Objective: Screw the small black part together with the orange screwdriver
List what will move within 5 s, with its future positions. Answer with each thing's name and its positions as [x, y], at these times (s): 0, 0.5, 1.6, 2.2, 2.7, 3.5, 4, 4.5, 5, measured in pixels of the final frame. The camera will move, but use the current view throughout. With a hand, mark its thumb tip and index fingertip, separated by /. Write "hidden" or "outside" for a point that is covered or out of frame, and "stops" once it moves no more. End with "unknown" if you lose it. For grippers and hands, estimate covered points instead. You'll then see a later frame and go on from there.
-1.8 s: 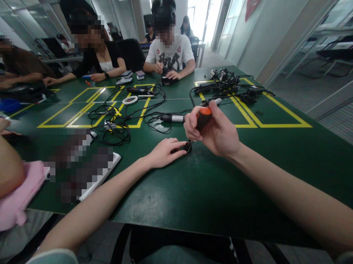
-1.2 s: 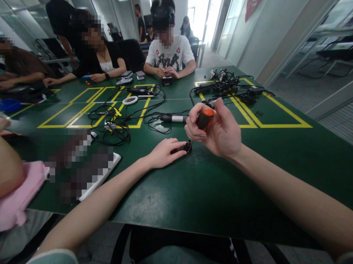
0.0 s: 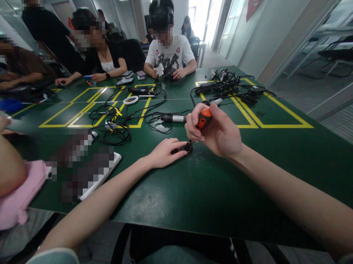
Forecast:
right hand: [210, 97]/[197, 124] [210, 94]/[197, 122] [223, 90]/[198, 120] [214, 95]/[200, 117] [218, 92]/[198, 120] [213, 93]/[201, 119] [209, 101]/[202, 118] [208, 100]/[202, 117] [209, 97]/[201, 118]

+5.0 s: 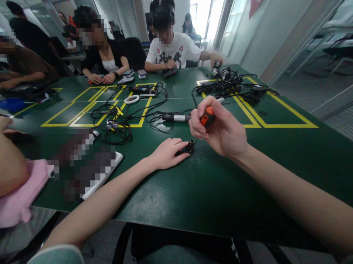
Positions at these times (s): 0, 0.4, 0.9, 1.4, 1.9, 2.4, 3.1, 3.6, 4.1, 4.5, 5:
right hand: [213, 97]/[204, 117] [214, 100]/[203, 118] [213, 102]/[203, 118] [214, 100]/[203, 118] [212, 104]/[203, 120] [214, 102]/[203, 120] [218, 92]/[202, 122] [220, 90]/[201, 124] [218, 93]/[199, 125] [219, 98]/[201, 122] [215, 102]/[202, 123]

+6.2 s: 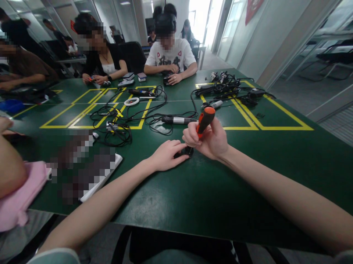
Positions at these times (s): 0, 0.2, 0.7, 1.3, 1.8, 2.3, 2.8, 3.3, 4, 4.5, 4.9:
orange and black screwdriver: [202, 127] [198, 126] [202, 128] [199, 129] [191, 131] [196, 126] [199, 125] [198, 127] [202, 126] [204, 129] [205, 130]
left hand: [189, 157]/[188, 151] [189, 157]/[188, 152] [189, 157]/[186, 154] [188, 157]/[182, 156] [188, 157]/[185, 155] [188, 157]/[187, 152] stops
right hand: [211, 107]/[200, 142] [213, 112]/[195, 134] [216, 116]/[195, 139] [196, 129]/[195, 145] [186, 135]/[180, 149] [182, 136]/[175, 105] [187, 132]/[187, 121] [189, 127]/[184, 127] [203, 111]/[202, 117] [204, 112]/[203, 122] [209, 107]/[203, 133]

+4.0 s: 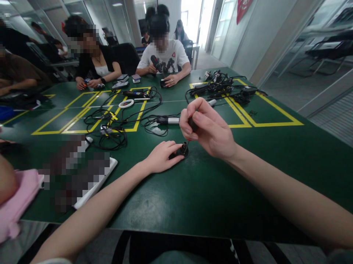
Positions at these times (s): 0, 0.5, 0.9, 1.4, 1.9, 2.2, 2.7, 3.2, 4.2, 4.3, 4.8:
right hand: [192, 112]/[192, 118] [193, 114]/[193, 123] [197, 108]/[193, 134] [198, 100]/[194, 129] [201, 97]/[191, 129] [203, 106]/[194, 125] [201, 104]/[193, 133] [200, 96]/[192, 131] [198, 109]/[192, 126] [195, 112]/[189, 130] [194, 111]/[190, 125]

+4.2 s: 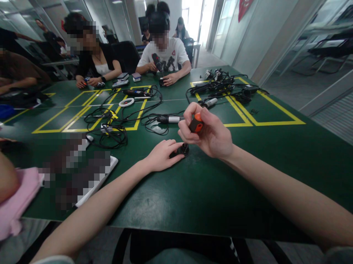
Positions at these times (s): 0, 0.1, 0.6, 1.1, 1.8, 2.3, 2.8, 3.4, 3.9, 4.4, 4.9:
orange and black screwdriver: [194, 128] [193, 130] [193, 128] [196, 133] [199, 128] [200, 123] [198, 123] [198, 125] [198, 127] [200, 123] [195, 122]
right hand: [199, 107]/[193, 125] [197, 110]/[190, 128] [195, 109]/[191, 123] [206, 104]/[193, 140] [214, 91]/[194, 128] [208, 87]/[197, 127] [205, 89]/[195, 126] [202, 98]/[194, 125] [202, 96]/[195, 130] [211, 87]/[198, 127] [189, 98]/[191, 126]

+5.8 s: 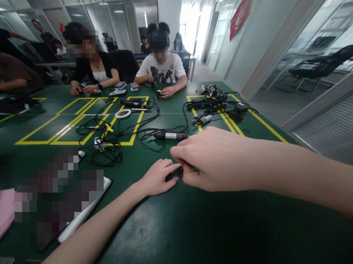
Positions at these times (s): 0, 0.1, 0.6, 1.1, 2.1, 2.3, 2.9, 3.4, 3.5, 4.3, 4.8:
orange and black screwdriver: [185, 164] [182, 167] [181, 161] [180, 153] [187, 155] [181, 155] [183, 151] [182, 149] [183, 150] [186, 150] [187, 150]
left hand: [176, 178]/[181, 172] [176, 178]/[180, 172] [175, 176]/[179, 172] [177, 177]/[180, 172] [173, 176]/[175, 176] [173, 177]/[178, 173] [172, 176]/[179, 171] [174, 176]/[180, 170] [174, 177]/[180, 170] [176, 177]/[180, 171] [176, 178]/[179, 173]
right hand: [185, 169]/[192, 170] [171, 166]/[182, 164] [182, 165]/[185, 165] [177, 147]/[172, 147] [181, 159]/[175, 159] [160, 161]/[170, 164] [158, 152]/[170, 150] [165, 151]/[179, 153] [167, 148]/[180, 154] [175, 147]/[182, 154] [181, 151]/[180, 151]

